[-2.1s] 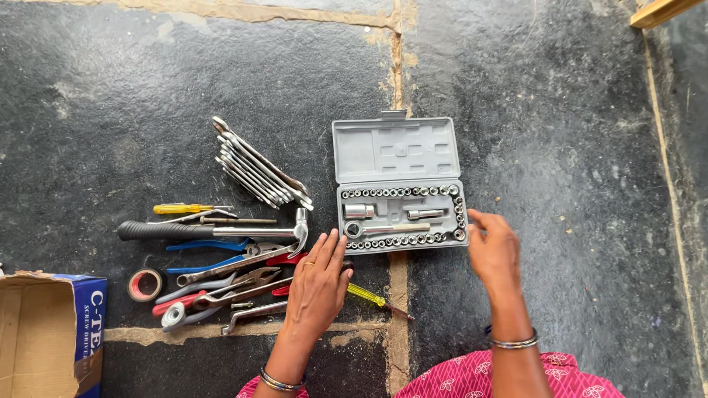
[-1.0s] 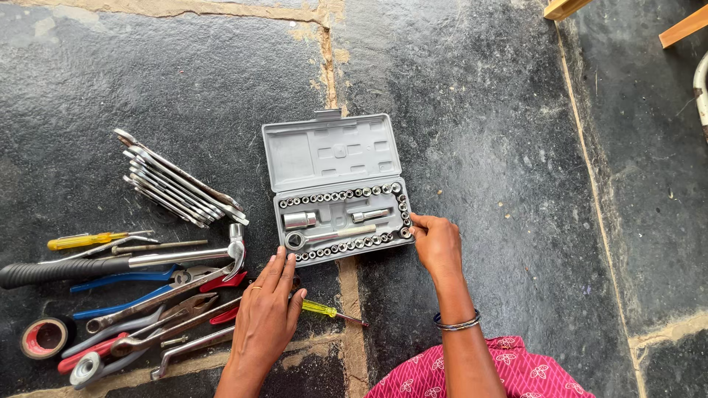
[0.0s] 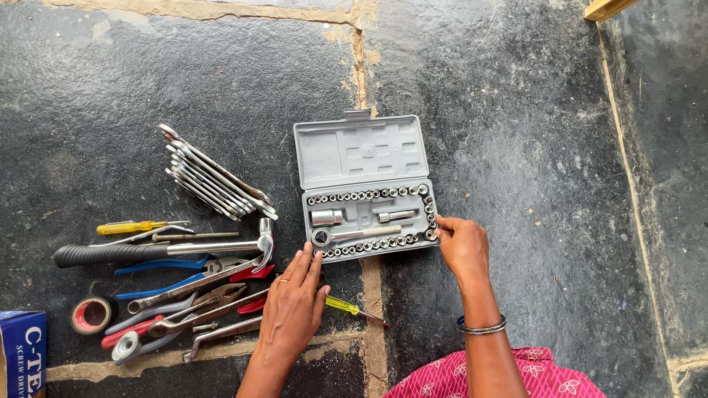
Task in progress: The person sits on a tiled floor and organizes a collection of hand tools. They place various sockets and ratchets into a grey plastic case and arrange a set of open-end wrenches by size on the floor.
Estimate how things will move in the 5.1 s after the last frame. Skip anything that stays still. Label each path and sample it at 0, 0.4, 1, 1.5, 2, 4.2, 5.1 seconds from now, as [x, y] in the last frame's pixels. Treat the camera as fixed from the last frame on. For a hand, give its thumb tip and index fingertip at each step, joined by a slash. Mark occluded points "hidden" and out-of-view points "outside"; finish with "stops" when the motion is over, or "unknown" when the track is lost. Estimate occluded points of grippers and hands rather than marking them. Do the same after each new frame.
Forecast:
right hand: [437, 230]/[439, 216] [437, 232]/[438, 218] [418, 239]/[436, 220] [423, 237]/[435, 220] [418, 239]/[435, 219] [411, 238]/[433, 239] [387, 242]/[427, 222]

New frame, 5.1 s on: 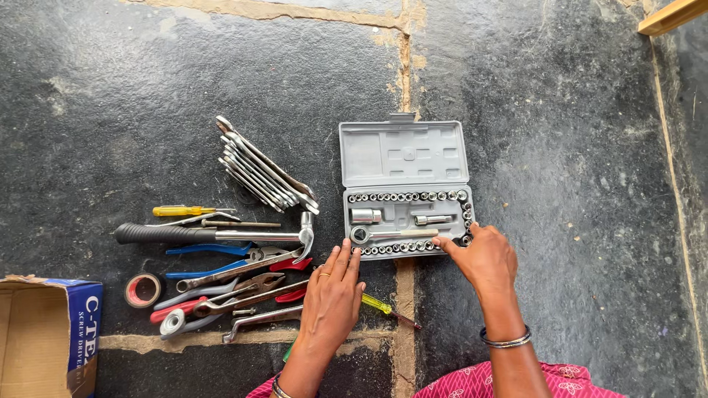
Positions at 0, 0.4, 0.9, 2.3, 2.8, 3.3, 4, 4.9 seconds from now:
left hand: [362, 282]/[355, 249] [347, 280]/[352, 241] [347, 284]/[380, 247] [348, 281]/[356, 245] [345, 282]/[360, 244] [354, 280]/[362, 245] [353, 281]/[358, 246] [341, 276]/[358, 240]
right hand: [433, 242]/[474, 225] [436, 239]/[478, 225] [437, 237]/[475, 226] [439, 233]/[477, 225] [433, 234]/[471, 207] [371, 252]/[373, 243] [372, 254]/[371, 246] [433, 238]/[431, 221]

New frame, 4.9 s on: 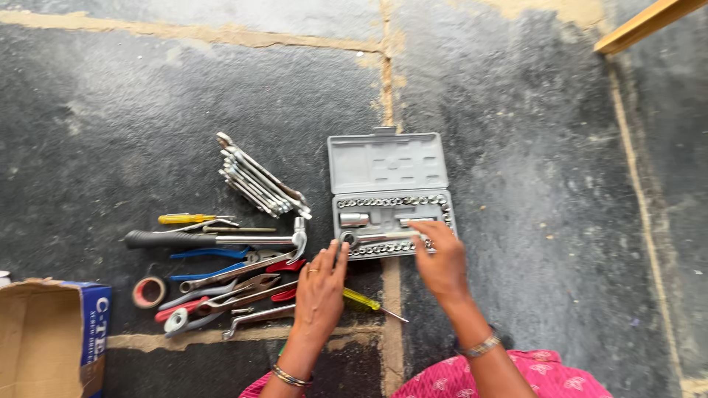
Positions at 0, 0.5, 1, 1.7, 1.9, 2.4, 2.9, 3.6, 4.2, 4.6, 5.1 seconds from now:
left hand: [327, 278]/[343, 243] [331, 279]/[343, 239] [330, 277]/[349, 239] [334, 275]/[349, 236] [337, 275]/[350, 236] [340, 277]/[328, 228] [338, 277]/[320, 225] [336, 274]/[322, 221] [339, 275]/[323, 222] [338, 269]/[323, 217] [318, 269]/[311, 225]
right hand: [411, 238]/[409, 222] [464, 246]/[461, 234] [456, 240]/[446, 233] [458, 246]/[445, 235] [455, 248]/[443, 236] [464, 247]/[465, 219] [467, 248]/[469, 223] [457, 245]/[475, 212] [450, 232]/[464, 208] [444, 227]/[479, 205] [399, 243]/[435, 207]

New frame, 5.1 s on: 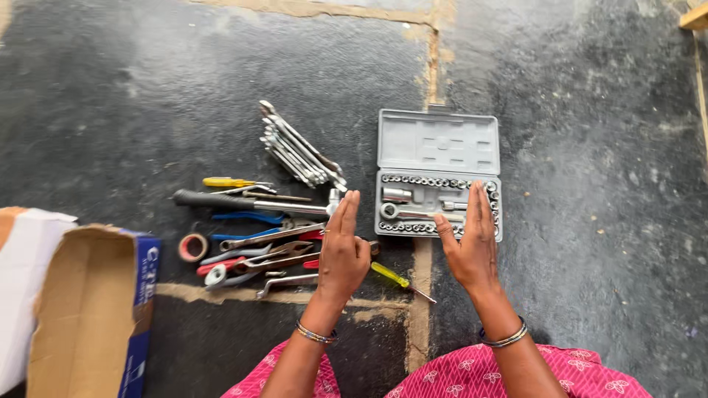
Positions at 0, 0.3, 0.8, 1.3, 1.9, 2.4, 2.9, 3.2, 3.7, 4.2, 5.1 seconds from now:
left hand: [353, 235]/[350, 190] [302, 242]/[287, 197] [359, 243]/[358, 203] [370, 244]/[376, 204] [369, 245]/[376, 204] [368, 246]/[375, 205] [369, 246]/[375, 205] [370, 247]/[377, 205] [358, 241]/[366, 204] [369, 248]/[374, 218] [366, 244]/[374, 212]
right hand: [436, 216]/[476, 183] [438, 231]/[478, 196] [526, 232]/[524, 210] [508, 233]/[495, 211] [507, 231]/[496, 211] [508, 233]/[499, 212] [492, 234]/[482, 215] [488, 236]/[480, 218] [497, 231]/[491, 213] [485, 235]/[478, 217] [489, 225]/[483, 205]

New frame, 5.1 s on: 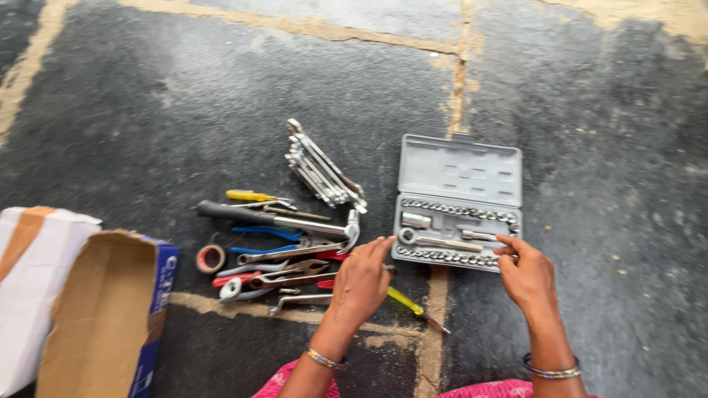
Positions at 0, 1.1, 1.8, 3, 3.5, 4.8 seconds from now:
left hand: [380, 267]/[389, 236] [391, 256]/[387, 220] [390, 258]/[389, 221] [395, 258]/[393, 219] [395, 256]/[392, 218] [403, 264]/[407, 227]
right hand: [506, 257]/[501, 236] [463, 200]/[466, 189] [443, 207]/[446, 196] [412, 196]/[431, 186] [487, 184]/[501, 177] [451, 204]/[473, 195]

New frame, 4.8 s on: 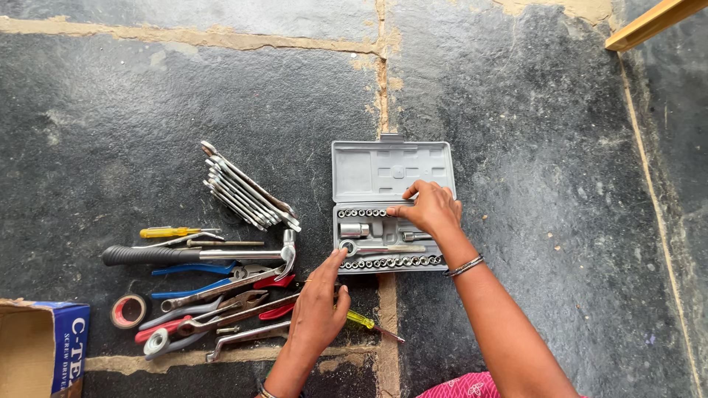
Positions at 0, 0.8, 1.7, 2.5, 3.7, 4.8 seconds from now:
right hand: [387, 213]/[408, 199] [439, 209]/[453, 204] [454, 213]/[455, 207] [475, 257]/[458, 223] [457, 221]/[459, 219] [457, 211]/[458, 208]

